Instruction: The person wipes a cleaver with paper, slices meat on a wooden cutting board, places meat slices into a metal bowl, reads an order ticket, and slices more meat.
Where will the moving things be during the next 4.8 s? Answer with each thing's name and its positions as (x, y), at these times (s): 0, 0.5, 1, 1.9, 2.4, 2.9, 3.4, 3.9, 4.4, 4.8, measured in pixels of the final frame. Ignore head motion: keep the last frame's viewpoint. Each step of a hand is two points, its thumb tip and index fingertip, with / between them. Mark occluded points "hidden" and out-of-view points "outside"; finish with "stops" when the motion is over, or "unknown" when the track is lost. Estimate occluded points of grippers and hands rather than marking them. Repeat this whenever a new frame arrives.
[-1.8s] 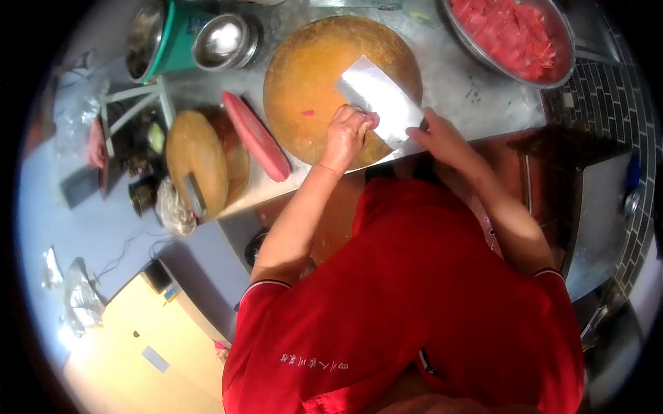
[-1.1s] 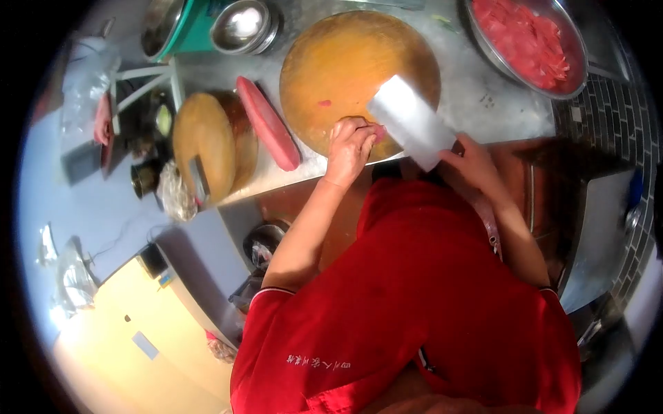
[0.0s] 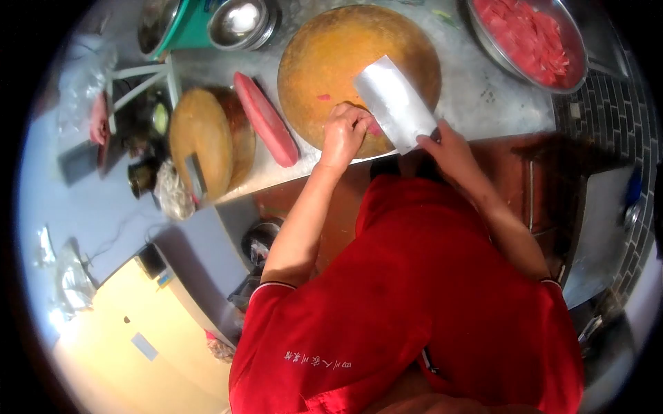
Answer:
steel cleaver: (395, 103) (391, 105) (391, 117) (407, 113) (386, 112) (639, 143) (468, 79) (402, 90) (403, 90) (408, 90)
long strip of raw meat: (265, 119) (265, 119) (265, 119) (265, 119) (265, 119) (265, 119) (265, 119) (264, 116) (273, 79) (310, 28)
left hand: (370, 122)/(366, 119) (371, 123)/(370, 123) (370, 125)/(368, 122) (351, 122)/(348, 115) (371, 119)/(363, 101) (535, 40)/(537, 32) (276, 107)/(269, 104) (265, 124)/(268, 120) (313, 97)/(293, 69) (308, 40)/(294, 22)
right hand: (421, 139)/(433, 134) (417, 139)/(428, 133) (417, 150)/(429, 140) (429, 152)/(442, 145) (411, 156)/(422, 143) (590, 196)/(601, 192) (486, 153)/(493, 138) (433, 149)/(439, 137) (430, 151)/(439, 139) (426, 153)/(437, 141)

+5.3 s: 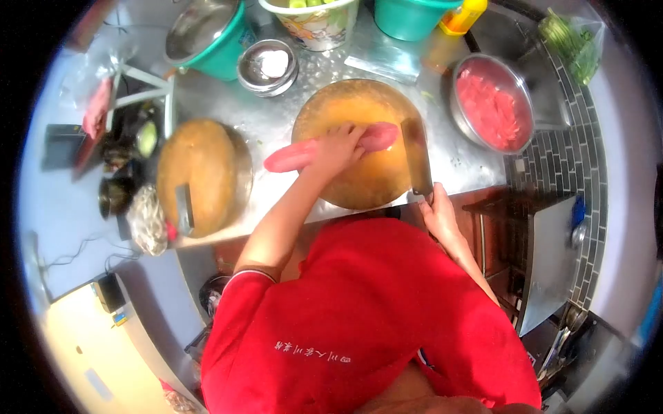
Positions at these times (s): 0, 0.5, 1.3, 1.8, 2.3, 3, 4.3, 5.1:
steel cleaver: (416, 155) (411, 142) (406, 121) (405, 121) (399, 110) (393, 125) (371, 118) (368, 118)
long strip of raw meat: (329, 148) (327, 143) (324, 142) (325, 141) (329, 142) (369, 144) (306, 175) (301, 176)
left hand: (361, 147)/(364, 128) (381, 131)/(388, 120) (393, 130)/(392, 121) (394, 129)/(393, 123) (392, 137)/(393, 130) (372, 145)/(376, 131) (376, 148)/(377, 137) (371, 149)/(373, 140)
right hand: (423, 201)/(431, 194) (420, 188)/(426, 170) (430, 176)/(430, 165) (422, 165)/(423, 154) (417, 162)/(417, 149) (420, 172)/(420, 161) (400, 168)/(399, 155) (398, 166)/(398, 154)

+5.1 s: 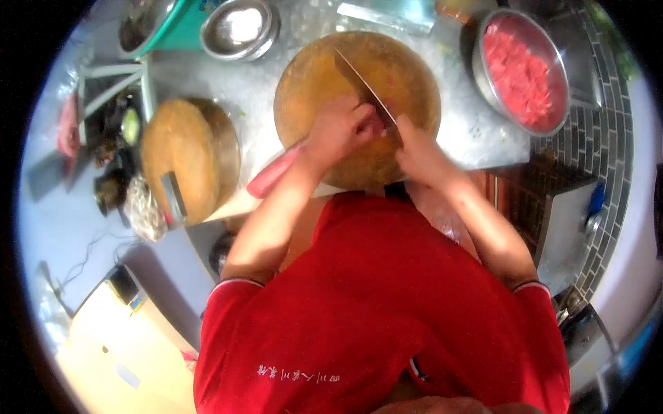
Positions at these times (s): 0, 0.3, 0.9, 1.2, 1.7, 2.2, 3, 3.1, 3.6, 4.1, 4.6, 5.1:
steel cleaver: (365, 87) (395, 118) (364, 96) (394, 127) (378, 108) (358, 89) (362, 97) (358, 95) (359, 96) (393, 124) (384, 127) (386, 129)
long strip of raw meat: (286, 162) (285, 162) (276, 173) (280, 169) (277, 174) stops
left hand: (370, 127)/(372, 115) (370, 127)/(371, 112) (367, 131)/(370, 118) (364, 129)/(369, 112) (366, 128)/(365, 116) (363, 128)/(365, 114) (359, 128)/(360, 113) stops
right hand: (404, 150)/(404, 134) (438, 187)/(438, 168) (402, 152)/(402, 136) (436, 195)/(434, 177) (424, 176)/(422, 157) (397, 146)/(397, 132) (402, 160)/(402, 146) (396, 146)/(396, 132) (399, 155)/(397, 139) (434, 179)/(433, 162) (428, 194)/(427, 176) (434, 204)/(428, 181)

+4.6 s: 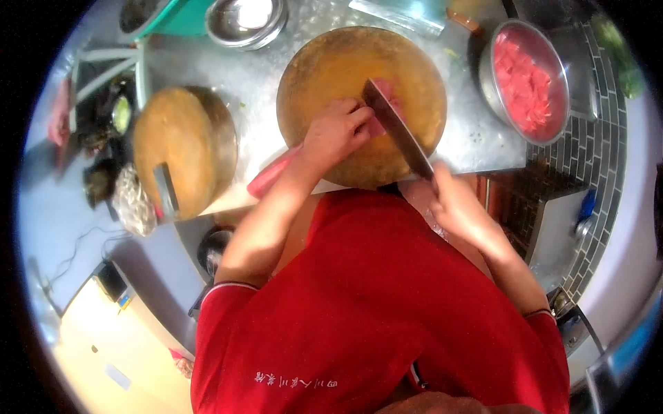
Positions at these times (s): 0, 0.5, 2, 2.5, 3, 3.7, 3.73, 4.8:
steel cleaver: (397, 127) (400, 130) (385, 116) (366, 103) (356, 91) (358, 94) (363, 99) (421, 114)
long strip of raw meat: (280, 168) (277, 170) (280, 172) (280, 174) (277, 173) (277, 175) (279, 175) (338, 135)
bunch of raw meat slices: (386, 94) (386, 94) (386, 94) (386, 94) (386, 94) (386, 94) (386, 94) (412, 127)
left hand: (366, 129)/(369, 115) (366, 128)/(368, 114) (365, 129)/(366, 116) (365, 129)/(365, 115) (364, 129)/(362, 116) (363, 130)/(363, 119) (364, 132)/(364, 120) (409, 101)/(407, 78)
right hand: (437, 197)/(437, 179) (444, 207)/(437, 184) (430, 187)/(430, 167) (405, 163)/(405, 145) (397, 153)/(395, 136) (398, 146)/(397, 128) (403, 150)/(402, 132) (418, 174)/(418, 151)

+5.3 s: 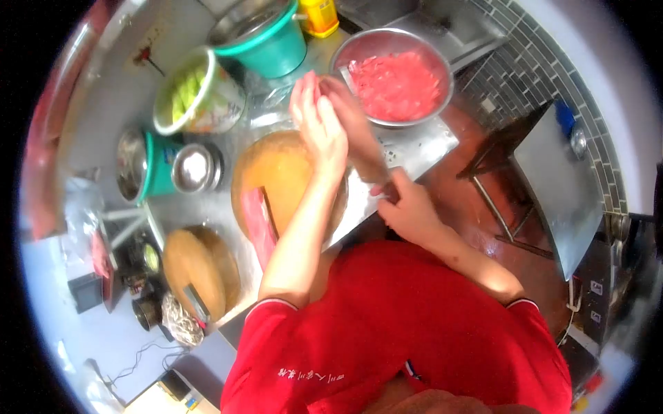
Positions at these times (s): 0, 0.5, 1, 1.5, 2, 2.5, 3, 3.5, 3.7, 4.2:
steel cleaver: (357, 129) (460, 132) (298, 182) (305, 169) (300, 173) (283, 182) (274, 197) (286, 201) (285, 200) (279, 199)
long strip of raw meat: (261, 226) (261, 226) (261, 235) (257, 238) (258, 234) (252, 229) (246, 231) stops
left hand: (325, 97)/(311, 77) (299, 109)/(293, 100) (264, 214)/(243, 211) (289, 228)/(278, 204) (291, 225)/(276, 202) (277, 208)/(263, 196) (282, 205)/(277, 191) stops
right hand: (382, 198)/(383, 186) (455, 192)/(459, 186) (335, 206)/(337, 197) (337, 203)/(339, 192) (336, 206)/(337, 195) (323, 208)/(320, 198) (321, 221)/(312, 209) (327, 224)/(323, 214) (323, 219)/(320, 210) (317, 218)/(313, 209)

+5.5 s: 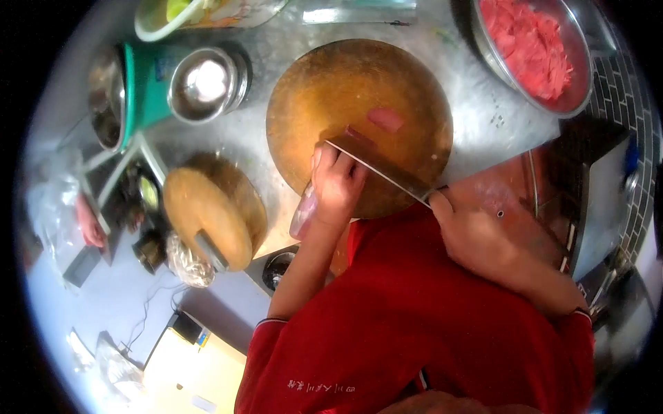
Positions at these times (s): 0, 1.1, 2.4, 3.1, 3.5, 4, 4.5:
steel cleaver: (379, 168) (361, 158) (346, 135) (334, 134) (361, 149) (352, 148) (342, 151)
long strip of raw meat: (305, 208) (304, 208) (298, 219) (289, 227) stops
left hand: (360, 160)/(361, 147) (362, 157)/(359, 144) (356, 161)/(352, 153) (352, 168)/(345, 158) (349, 163)/(342, 154) stops
right hand: (447, 221)/(442, 208) (434, 212)/(428, 196) (410, 188)/(408, 174) (400, 183)/(392, 167) (417, 200)/(408, 181) (411, 196)/(403, 180) (412, 206)/(400, 186)

